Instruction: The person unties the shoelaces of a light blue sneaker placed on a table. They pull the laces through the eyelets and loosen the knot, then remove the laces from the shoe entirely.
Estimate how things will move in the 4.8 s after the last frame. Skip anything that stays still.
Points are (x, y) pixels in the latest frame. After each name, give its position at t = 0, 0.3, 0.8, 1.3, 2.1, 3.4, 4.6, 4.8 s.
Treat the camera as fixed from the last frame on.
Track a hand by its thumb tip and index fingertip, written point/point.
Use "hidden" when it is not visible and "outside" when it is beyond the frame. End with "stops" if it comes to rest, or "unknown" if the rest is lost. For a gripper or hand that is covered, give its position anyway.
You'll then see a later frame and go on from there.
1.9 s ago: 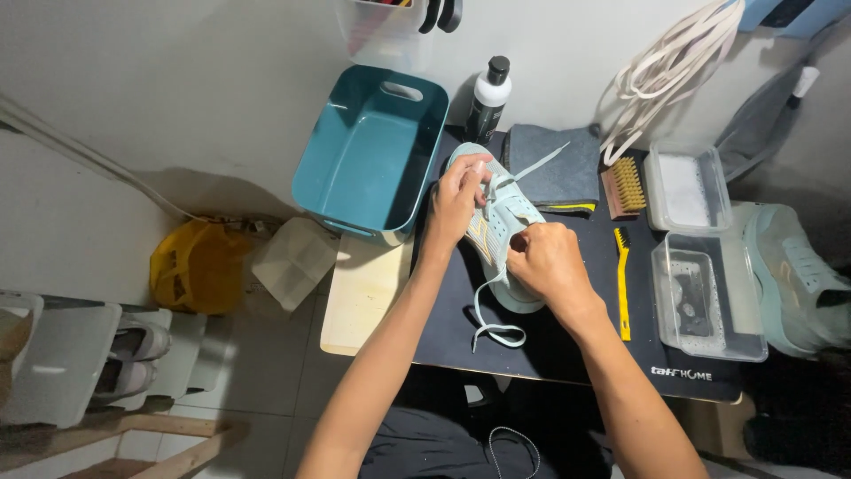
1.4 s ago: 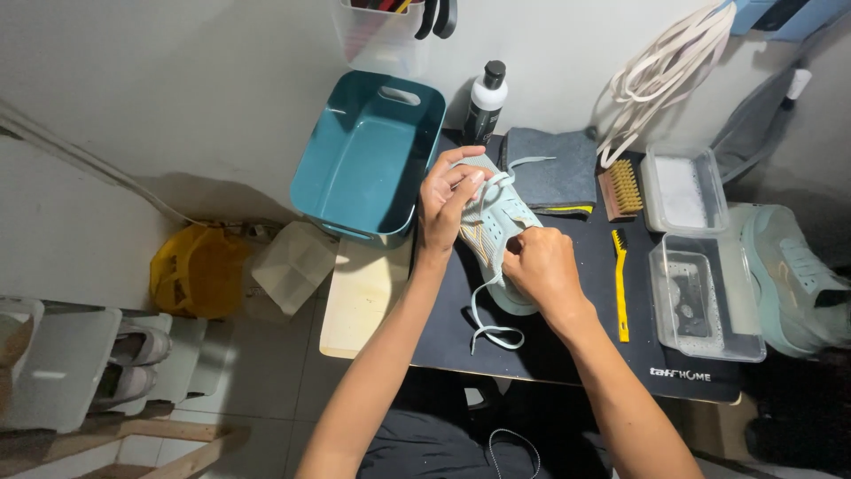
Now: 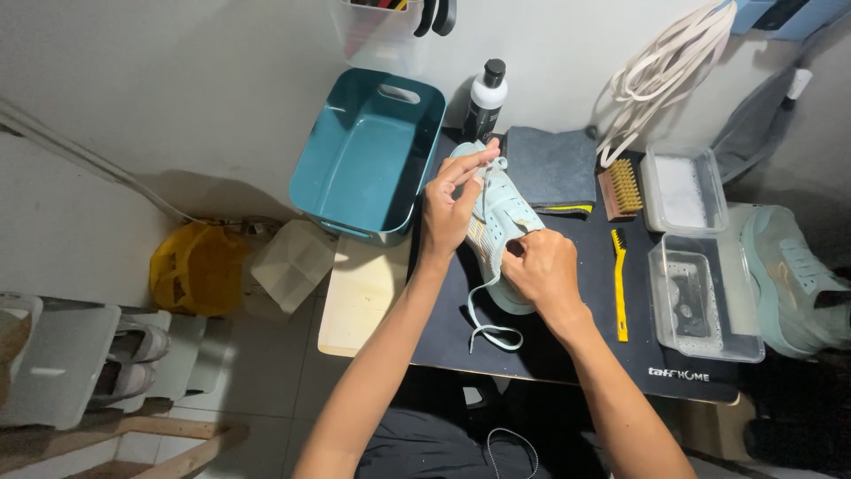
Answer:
light blue sneaker: (497, 224) (498, 226) (501, 224) (503, 224) (506, 227) (519, 240) (529, 238) (529, 239)
light blue shoelace: (491, 182) (485, 179) (489, 184) (493, 188) (489, 278) (511, 220) (512, 244) (512, 242)
left hand: (483, 177)/(499, 153) (471, 174)/(483, 146) (500, 176)/(494, 152) (476, 180)/(492, 136) (508, 188)/(501, 135) (500, 191)/(510, 169) (445, 294)/(442, 268) (485, 270)/(494, 258)
right hand: (497, 242)/(529, 267) (496, 241)/(524, 269) (508, 242)/(522, 263) (516, 244)/(521, 256) (536, 247)/(522, 254) (580, 283)/(571, 282) (573, 269)/(563, 256) (560, 273)/(554, 267)

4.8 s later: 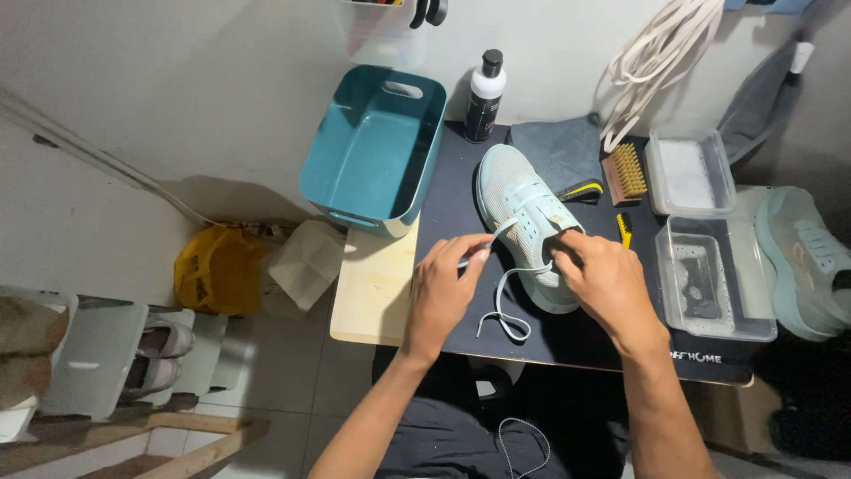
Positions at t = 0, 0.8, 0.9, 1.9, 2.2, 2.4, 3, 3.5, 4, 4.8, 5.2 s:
light blue shoelace: (509, 225) (521, 207) (521, 208) (523, 213) (522, 215) (522, 216) (522, 215) (522, 216) (521, 213) (526, 213) (566, 255)
left hand: (484, 252)/(493, 241) (505, 210)/(514, 202) (505, 213)/(514, 203) (506, 220)/(514, 207) (505, 221)/(513, 208) (506, 221)/(513, 209) (503, 217)/(510, 213) (505, 218)/(514, 214) (494, 205)/(513, 206) stops
right hand: (560, 256)/(555, 251) (546, 247)/(562, 252) (546, 244)/(564, 255) (561, 249)/(566, 255) (566, 239)/(568, 247) (571, 235)/(572, 247) (559, 246)/(560, 250) (557, 238)/(576, 261) (553, 241)/(563, 250) (549, 251)/(563, 260) (587, 261)/(589, 265)

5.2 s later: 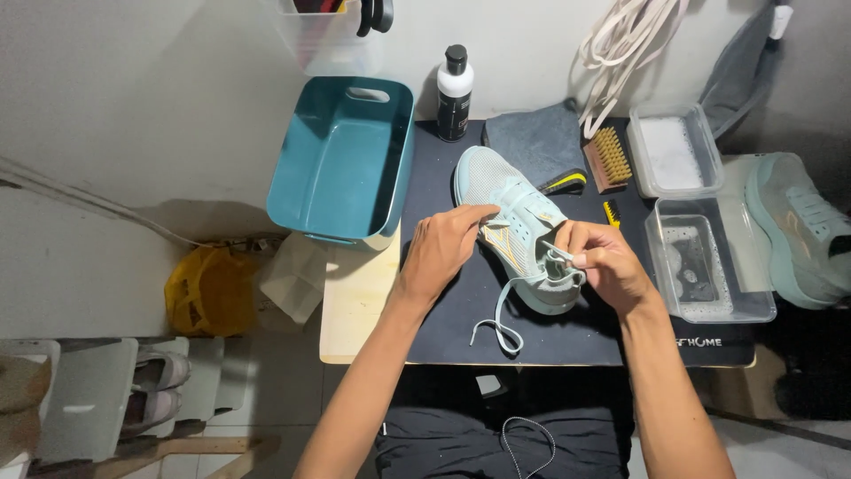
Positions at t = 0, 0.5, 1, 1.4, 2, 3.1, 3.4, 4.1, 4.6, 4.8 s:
light blue shoelace: (553, 258) (574, 261) (536, 272) (516, 217) (518, 214) (562, 270) (590, 275) (502, 300) (559, 257) (542, 267)
left hand: (472, 218)/(495, 213) (490, 227)/(500, 216) (506, 224)/(509, 222) (507, 227)/(503, 228) (507, 228)/(503, 230) (504, 224)/(507, 220) (517, 234)/(506, 213) (520, 238)/(509, 227) (484, 209)/(489, 215) (490, 209)/(492, 211)
right hand: (575, 263)/(578, 266) (629, 244)/(623, 252) (553, 237)/(559, 246) (550, 250)/(546, 245) (533, 246)/(548, 241) (575, 243)/(560, 229) (684, 241)/(672, 223) (552, 262)/(566, 231) (582, 277)/(585, 236) (566, 266)/(551, 240)

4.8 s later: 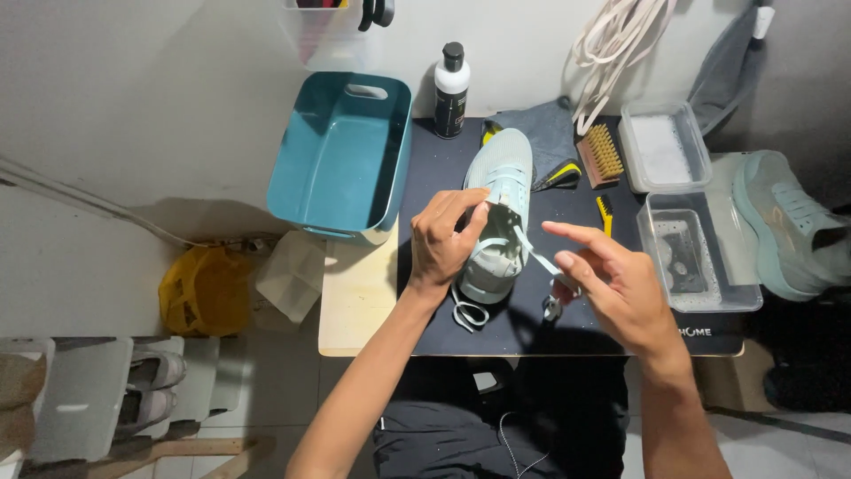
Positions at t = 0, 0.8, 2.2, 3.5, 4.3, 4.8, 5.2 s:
light blue sneaker: (497, 217) (497, 217) (493, 222) (479, 220) (486, 225) (476, 226) (477, 225)
light blue shoelace: (536, 257) (507, 195) (490, 180) (496, 181) (495, 185) (486, 181) (494, 181)
left hand: (486, 201)/(487, 203) (480, 213)/(505, 199) (470, 190)/(486, 175) (485, 187)/(483, 173) (489, 196)/(484, 171) (476, 170)/(465, 154) (494, 183)/(487, 171)
right hand: (559, 256)/(545, 230) (518, 197)/(516, 188) (499, 228)/(494, 156) (507, 187)/(501, 166) (497, 194)/(494, 187) (483, 211)/(489, 192) (484, 203)/(483, 199)

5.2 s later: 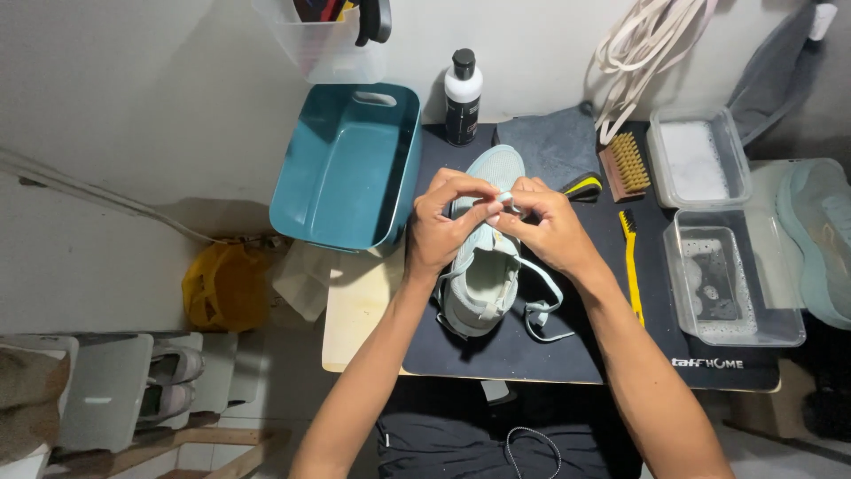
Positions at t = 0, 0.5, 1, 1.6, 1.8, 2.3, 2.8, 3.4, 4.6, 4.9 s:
light blue shoelace: (503, 198) (527, 191) (494, 188) (530, 172) (510, 175) (514, 168) (494, 174) (514, 175) (484, 183) (486, 182)
left hand: (501, 203)/(494, 191) (506, 211)/(506, 201) (485, 190)/(481, 187) (500, 206)/(496, 196) (490, 193)/(482, 192) (489, 189)/(494, 182) (477, 185)/(481, 180) (501, 208)/(502, 197) (474, 202)/(470, 199) (487, 217)/(483, 204)
right hand: (493, 220)/(492, 215) (553, 165)/(543, 169) (482, 214)/(483, 198) (522, 170)/(523, 177) (491, 211)/(497, 193) (518, 181)/(515, 179) (497, 207)/(492, 197) (531, 175)/(520, 178) (491, 199)/(492, 201) (490, 202)/(492, 200)

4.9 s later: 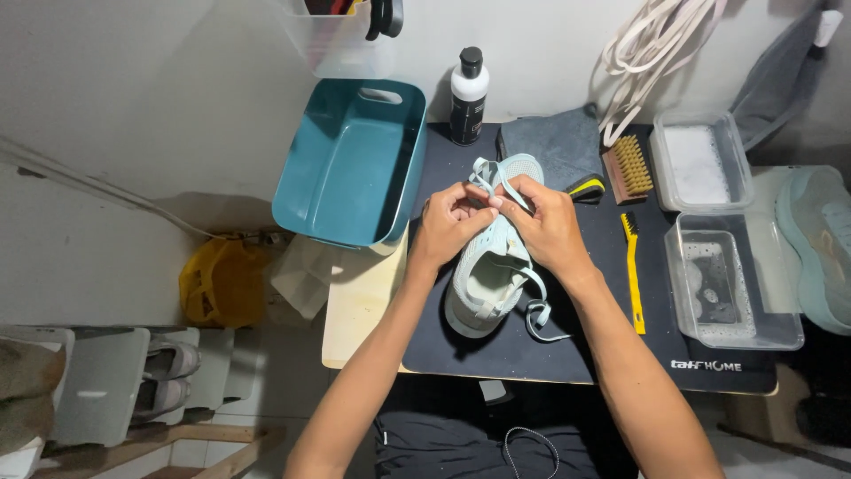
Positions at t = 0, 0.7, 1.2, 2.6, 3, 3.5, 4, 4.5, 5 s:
light blue sneaker: (492, 247) (493, 249) (496, 247) (494, 244) (494, 246) (508, 243) (526, 255) (518, 250) (520, 246)
light blue shoelace: (491, 181) (494, 175) (543, 161) (549, 163) (545, 164) (521, 165) (525, 173) (514, 173) (512, 175)
left hand: (491, 216)/(487, 203) (479, 179)/(480, 189) (515, 208)/(499, 171) (495, 201)/(503, 191) (495, 201)/(498, 188) (499, 195)/(504, 191) (500, 207)/(508, 197) (491, 204)/(501, 197) (492, 205)/(502, 199)
right hand: (495, 201)/(497, 200) (497, 217)/(494, 198) (594, 153)/(562, 150) (618, 164)/(653, 167) (510, 273)/(518, 210) (533, 214)/(527, 197) (557, 243)/(523, 220) (555, 287)/(542, 285) (549, 282)/(554, 274)

